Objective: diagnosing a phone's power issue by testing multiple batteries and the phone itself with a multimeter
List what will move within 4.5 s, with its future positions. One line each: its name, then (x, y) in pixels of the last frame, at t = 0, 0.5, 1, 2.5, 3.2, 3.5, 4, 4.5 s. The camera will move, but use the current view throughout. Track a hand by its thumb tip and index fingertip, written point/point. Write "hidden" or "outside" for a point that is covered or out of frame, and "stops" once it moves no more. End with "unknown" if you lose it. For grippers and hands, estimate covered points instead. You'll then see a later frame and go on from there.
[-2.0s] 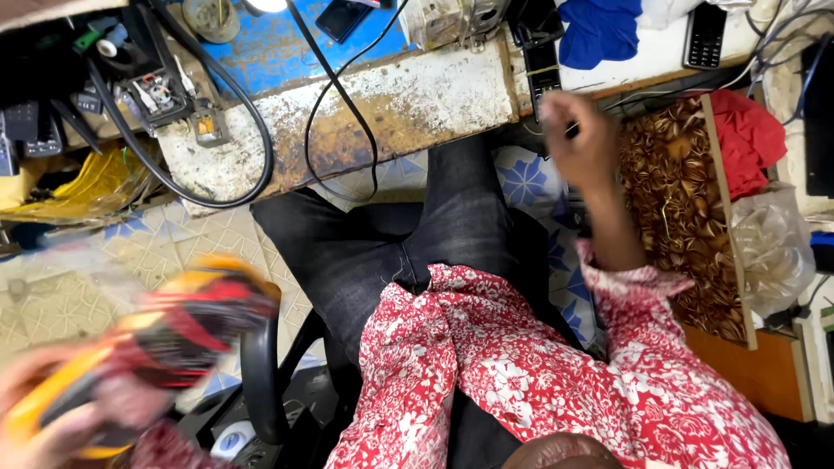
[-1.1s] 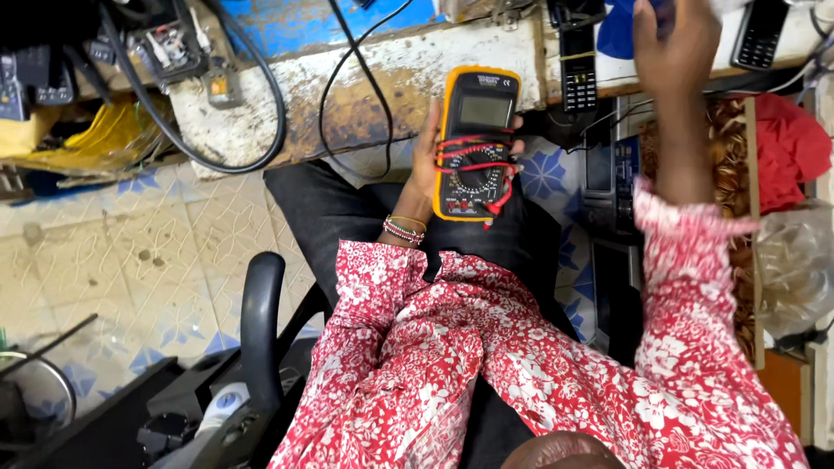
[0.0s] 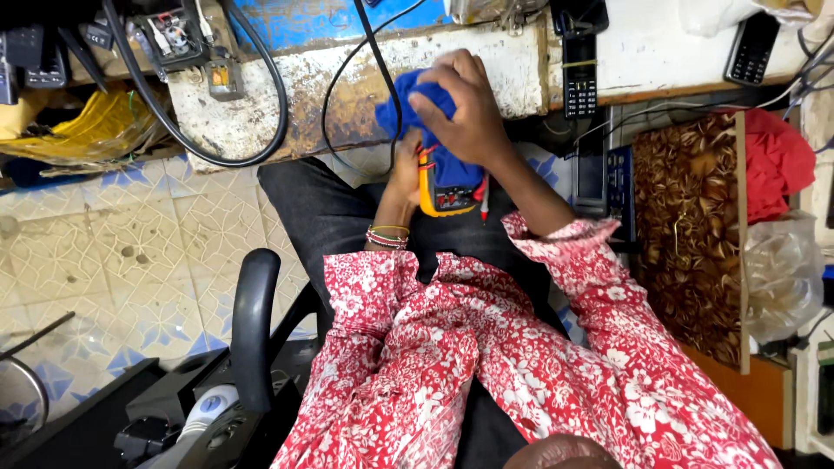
yellow digital multimeter: (448, 154) (422, 151) (431, 152) (396, 124) (402, 123) (379, 115) (390, 114) (401, 113)
blue cloth: (424, 120) (415, 100) (428, 84) (420, 122) (431, 130) (399, 154) (416, 157) (420, 192)
gray probe with red lead: (485, 198) (479, 193) hidden hidden hidden (478, 132) hidden hidden
left hand: (425, 115)/(451, 115) (400, 115)/(426, 109) (405, 109)/(433, 99) (379, 103)/(407, 90) (399, 110)/(406, 107) (377, 102)/(414, 94) (376, 112)/(392, 92) (376, 129)/(386, 112)
right hand: (414, 96)/(420, 81) (436, 100)/(419, 79) (478, 83)/(458, 57) (424, 152)/(434, 134) (430, 155)/(433, 148) (401, 203)/(402, 175) (441, 144)/(444, 124) (442, 198)/(434, 182)

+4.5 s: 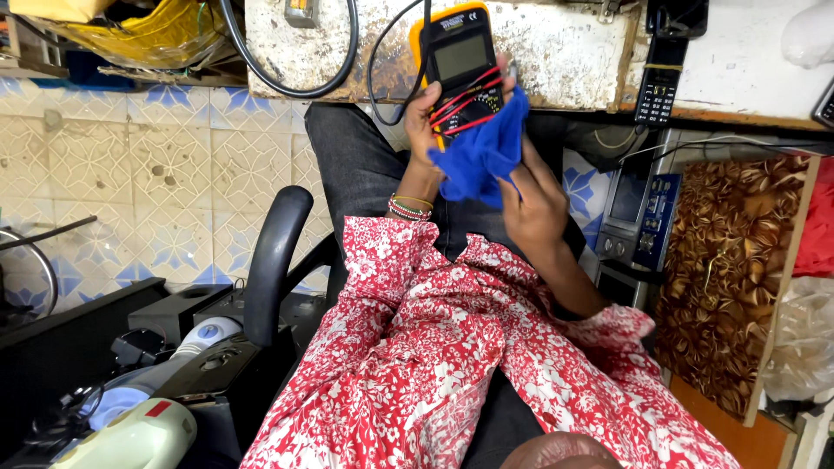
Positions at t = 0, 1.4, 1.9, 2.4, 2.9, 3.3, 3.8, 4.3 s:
yellow digital multimeter: (465, 81) (485, 119) (438, 103) (460, 117) (265, 129) (239, 134) (474, 86) (438, 53)
blue cloth: (482, 154) (533, 57) (492, 146) (564, 49) stops
gray probe with red lead: hidden hidden hidden hidden (497, 195) (689, 199) (512, 164) (463, 114)
left hand: (436, 92)/(451, 77) (487, 94)/(487, 85) (408, 63)/(417, 45) (446, 86)/(450, 48) (200, 136)/(241, 76) (179, 150)/(212, 97) (462, 52)/(467, 44) (421, 39)/(431, 9)
right hand: (497, 169)/(494, 150) (524, 64)/(519, 31) (501, 144)/(492, 126) (477, 215)/(473, 129) (499, 206)/(483, 200) (701, 170)/(688, 162) (497, 161)/(496, 131) (455, 114)/(458, 99)

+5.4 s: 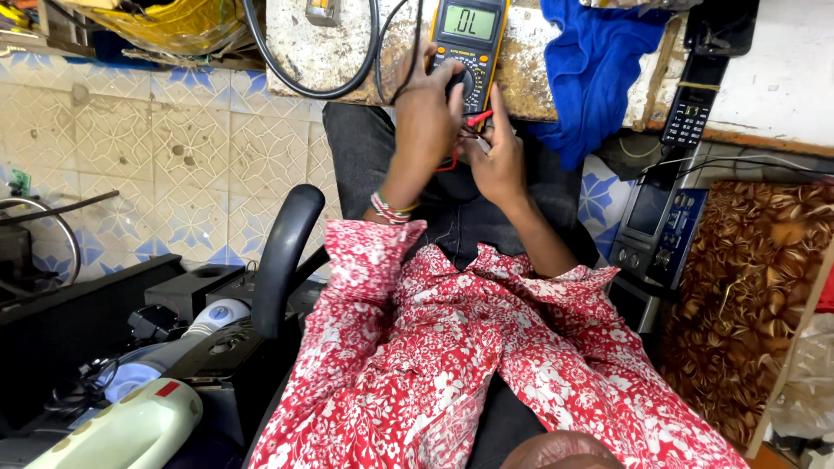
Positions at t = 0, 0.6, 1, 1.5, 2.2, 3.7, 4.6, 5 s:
yellow digital multimeter: (465, 59) (463, 40) stops
black keypad phone: (693, 102) (693, 102) (693, 102) (696, 97) (558, 88) (565, 96) (564, 106) (552, 101)
red phone battery: hidden hidden hidden hidden (566, 95) (570, 105) (567, 115) (556, 107)
yellow rubber band: (698, 86) (698, 86) (698, 86) (702, 80) (554, 83) (554, 82) (565, 22) (568, 22)
gray probe with red lead: (474, 135) (510, 145) (567, 175) hidden hidden hidden hidden hidden
gray probe with black lead: hidden (511, 152) (568, 179) hidden hidden hidden hidden hidden
left hand: (456, 84)/(459, 68) (464, 57)/(465, 53) (580, 207)/(597, 133) (585, 190)/(542, 198) (559, 100)/(554, 129) (555, 103)/(548, 135) (549, 122)/(528, 134) (542, 111)/(530, 137)
right hand: (467, 138)/(497, 84) (501, 133)/(516, 98) (555, 206)/(565, 154) (660, 115)/(703, 116) (570, 141)/(574, 89) (576, 82)/(574, 79) (576, 28)/(581, 29) (559, 146)/(554, 77)

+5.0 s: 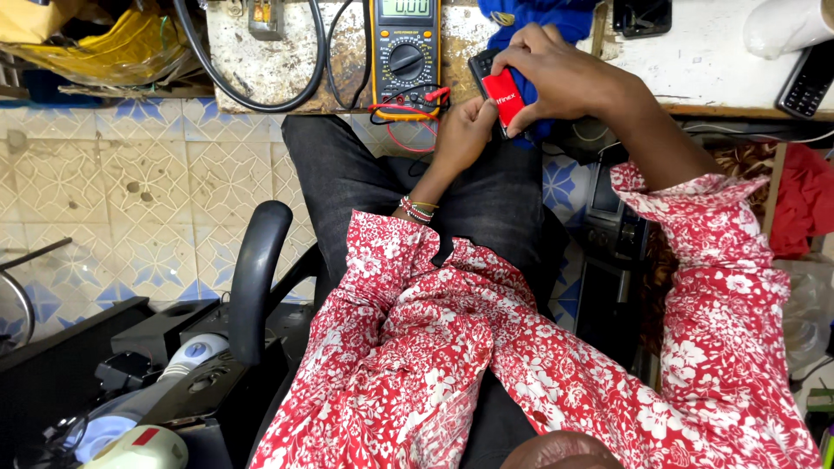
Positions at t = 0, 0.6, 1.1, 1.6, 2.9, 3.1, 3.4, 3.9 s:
black keypad phone: (500, 92) (499, 89) (503, 86) (509, 77) (508, 73) (499, 71) (494, 67) (488, 72)
red phone battery: (504, 98) (505, 94) (508, 94) (517, 89) (520, 82) (510, 78) (512, 62) (516, 71)
left hand: (492, 103)/(484, 129) (494, 101)/(495, 131) (504, 116)/(506, 111) (512, 116)/(509, 119) (516, 115)/(512, 108) (504, 115)/(505, 115) (502, 103)/(500, 79) (487, 115)/(470, 87)
right hand: (513, 135)/(499, 70) (522, 144)/(501, 71) (518, 145)/(509, 66) (518, 96)/(517, 46) (509, 89)/(522, 38) (496, 100)/(504, 50) (494, 73)/(516, 37) (500, 88)/(500, 53)

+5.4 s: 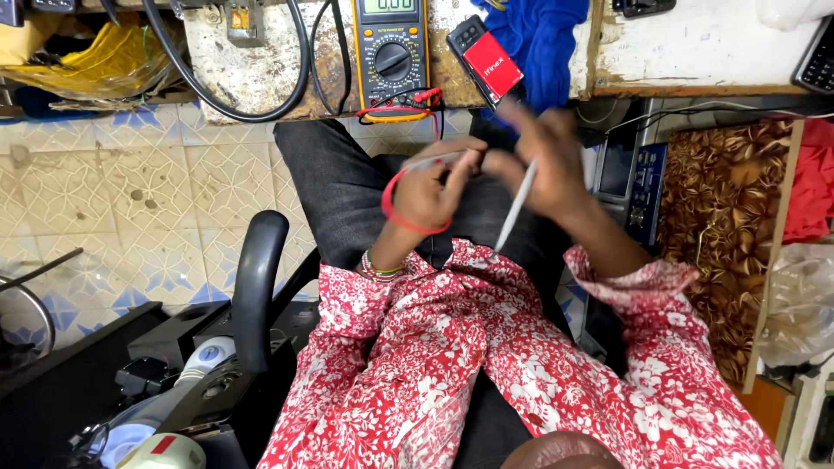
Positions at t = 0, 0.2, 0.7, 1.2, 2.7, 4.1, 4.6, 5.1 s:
red phone battery: (494, 65) (494, 65) (471, 71) (462, 76) (458, 86) stops
gray probe with red lead: (433, 162) (407, 163) (367, 138) (396, 78) (404, 91) (410, 96) stops
gray probe with black lead: (517, 205) (509, 96) (481, 84) (471, 110) (516, 116) (516, 116) (516, 117) (542, 102)
left hand: (480, 154)/(486, 156) (441, 138)/(446, 120) (411, 110)/(412, 87) (443, 71)/(449, 60) (445, 79)/(450, 71) stops
right hand: (485, 162)/(503, 103) (508, 93)/(530, 58) (472, 70)/(486, 62) (452, 71)/(465, 63) (477, 91)/(481, 77) (477, 93)/(482, 82) (477, 94)/(482, 80) (493, 74)/(492, 55)

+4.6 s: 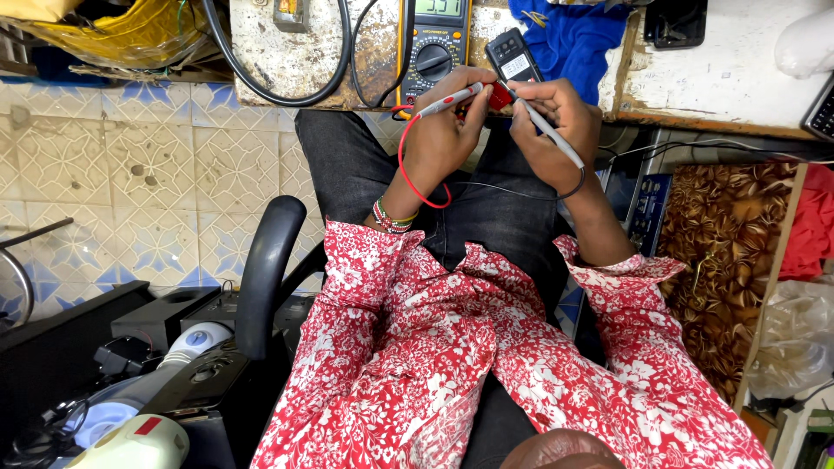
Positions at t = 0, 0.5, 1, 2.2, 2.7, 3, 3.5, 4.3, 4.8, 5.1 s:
black keypad phone: (517, 66) (517, 66) (517, 66) (526, 63) (548, 59) (551, 64) (540, 67) (548, 70) stops
red phone battery: (499, 96) (500, 96) (552, 49) (587, 50) stops
gray probe with red lead: (451, 99) (452, 100) (432, 122) (474, 122) (487, 119) (484, 117) (483, 114) (496, 129) stops
gray probe with black lead: (550, 130) (579, 119) (594, 107) (562, 128) (580, 133) (600, 137) (596, 142) (636, 141) stops
left hand: (488, 88)/(493, 80) (489, 88)/(494, 80) (482, 104)/(484, 88) (529, 118)/(527, 111) (547, 120)/(540, 112) (546, 122)/(542, 114) stops
right hand: (514, 105)/(521, 92) (536, 86)/(533, 69) (580, 66)/(582, 59) (528, 117)/(552, 100) (542, 124)/(569, 101) (567, 123)/(588, 102) (577, 117)/(588, 90) (585, 123)/(582, 106) stops

